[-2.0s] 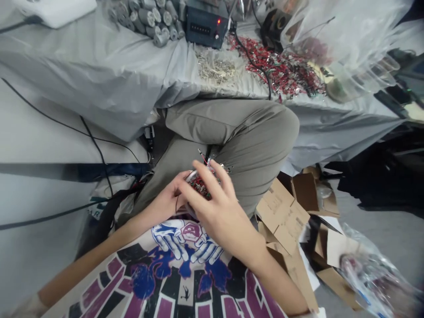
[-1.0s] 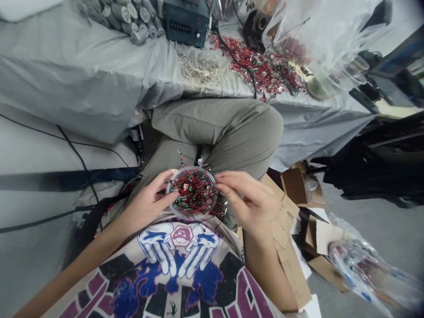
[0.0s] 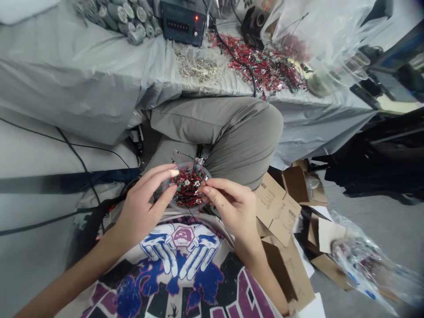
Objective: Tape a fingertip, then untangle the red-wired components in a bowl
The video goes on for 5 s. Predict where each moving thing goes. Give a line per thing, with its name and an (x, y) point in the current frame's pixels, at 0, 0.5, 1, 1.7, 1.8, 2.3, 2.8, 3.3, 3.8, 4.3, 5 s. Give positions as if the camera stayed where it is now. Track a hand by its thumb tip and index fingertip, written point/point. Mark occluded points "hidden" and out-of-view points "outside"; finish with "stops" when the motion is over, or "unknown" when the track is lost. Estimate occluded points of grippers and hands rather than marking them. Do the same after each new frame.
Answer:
red-and-black wired component: (201, 184) (188, 195) (189, 197) (175, 188) (173, 186) (166, 175) (217, 171) (227, 178) (238, 172) (235, 181) (211, 186)
left hand: (173, 186)/(177, 174) (184, 193)/(192, 194) (184, 194)/(191, 197) (159, 179)/(166, 176) (158, 175)/(164, 174) (139, 161)/(145, 162) (185, 187)/(190, 181) (195, 196)/(197, 176) (186, 189)/(191, 177) (182, 183)/(189, 177) (190, 187)/(193, 173)
right hand: (204, 190)/(201, 186) (189, 204)/(186, 202) (188, 206)/(186, 204) (177, 208)/(178, 188) (177, 199)/(177, 180) (184, 187)/(179, 186) (202, 176)/(204, 176) (203, 177)/(203, 176) (217, 170)/(216, 169) (210, 177)/(207, 174) (204, 182)/(199, 180)

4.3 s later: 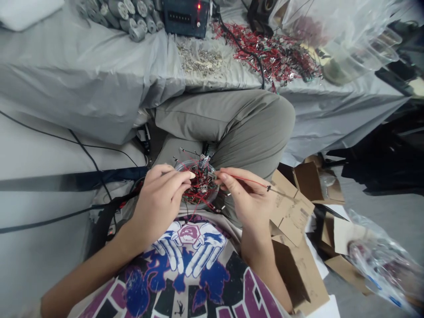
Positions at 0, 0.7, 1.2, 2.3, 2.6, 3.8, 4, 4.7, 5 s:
red-and-black wired component: (243, 179) (217, 184) (243, 178) (225, 159) (225, 159) (225, 159) (225, 159) (225, 159) hidden
red-and-black wired component: hidden hidden hidden (195, 202) (200, 207) (170, 174) (173, 178) (155, 180) (162, 181)
left hand: (187, 181)/(194, 175) (196, 186)/(199, 171) (191, 184)/(195, 170) (161, 197)/(161, 186) (176, 202)/(178, 193) (177, 172)/(178, 169) (174, 174)/(176, 172) (157, 173)/(162, 171) (156, 175)/(164, 173)
right hand: (216, 175)/(213, 172) (210, 180)/(204, 178) (222, 173)/(220, 169) (197, 204)/(195, 209) (203, 210)/(199, 210) (223, 192)/(220, 177) (198, 209)/(199, 177) (201, 198)/(195, 196) (231, 189)/(225, 185)

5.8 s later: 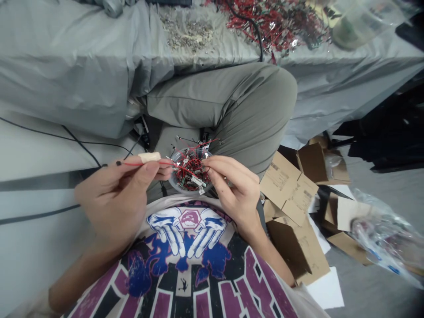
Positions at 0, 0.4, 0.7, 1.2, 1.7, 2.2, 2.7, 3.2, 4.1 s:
red-and-black wired component: (164, 163) (135, 153) (126, 149) (110, 143) (197, 174) (205, 181) (212, 183) (216, 189) (220, 180)
left hand: (160, 155)/(159, 157) (129, 147)/(128, 147) unknown
right hand: (209, 169)/(200, 166) (210, 171)/(208, 170) (207, 176)/(202, 168) (216, 164)/(213, 166) (215, 171)/(211, 158) (216, 192)/(208, 184) (226, 188)/(221, 182) (225, 193)/(222, 192) (241, 177)/(243, 175)

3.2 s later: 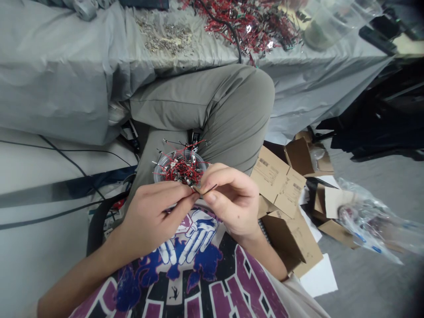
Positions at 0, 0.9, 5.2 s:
red-and-black wired component: (198, 192) (202, 183) (194, 152)
left hand: (194, 195)/(196, 205) (191, 190)/(195, 193) (182, 160)/(190, 146)
right hand: (203, 196)/(201, 195) (220, 178)/(222, 176) (214, 164)/(210, 165)

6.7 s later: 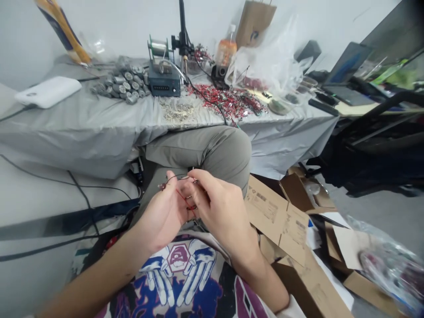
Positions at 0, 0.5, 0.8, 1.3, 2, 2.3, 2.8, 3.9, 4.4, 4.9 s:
red-and-black wired component: (179, 187) (174, 187) (175, 189) (167, 192) (164, 187) (146, 180) (115, 173) (152, 191) (142, 186) (147, 183)
red-and-black wired component with green board: (197, 180) (200, 152) (203, 134) (218, 138) (222, 144) (220, 147) (183, 180) hidden hidden hidden
left hand: (176, 172)/(198, 180) (162, 166)/(189, 166) (166, 167)/(191, 170) (144, 156)/(180, 153) (145, 159)/(177, 155) (115, 148)/(155, 139) (53, 133)/(113, 115) (148, 193)/(173, 157) (129, 176)/(160, 155) (124, 169)/(156, 158)
right hand: (190, 184)/(186, 178) (213, 157)/(210, 137) (210, 145)/(209, 126) (225, 154)/(226, 131) (228, 159)/(228, 135) (226, 161)/(224, 140) (188, 188)/(185, 173) (160, 221)/(159, 216) (188, 205)/(188, 207) (204, 198)/(201, 201)

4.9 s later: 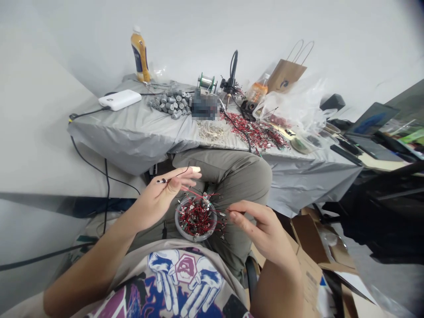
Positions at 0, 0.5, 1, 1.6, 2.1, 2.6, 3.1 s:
left hand: (182, 174)/(197, 170) (185, 176)/(192, 189) (183, 177)/(190, 191) (191, 182)/(192, 198) stops
right hand: (231, 214)/(227, 217) (236, 209)/(238, 199) (240, 206)/(236, 203) (231, 209)/(230, 200) stops

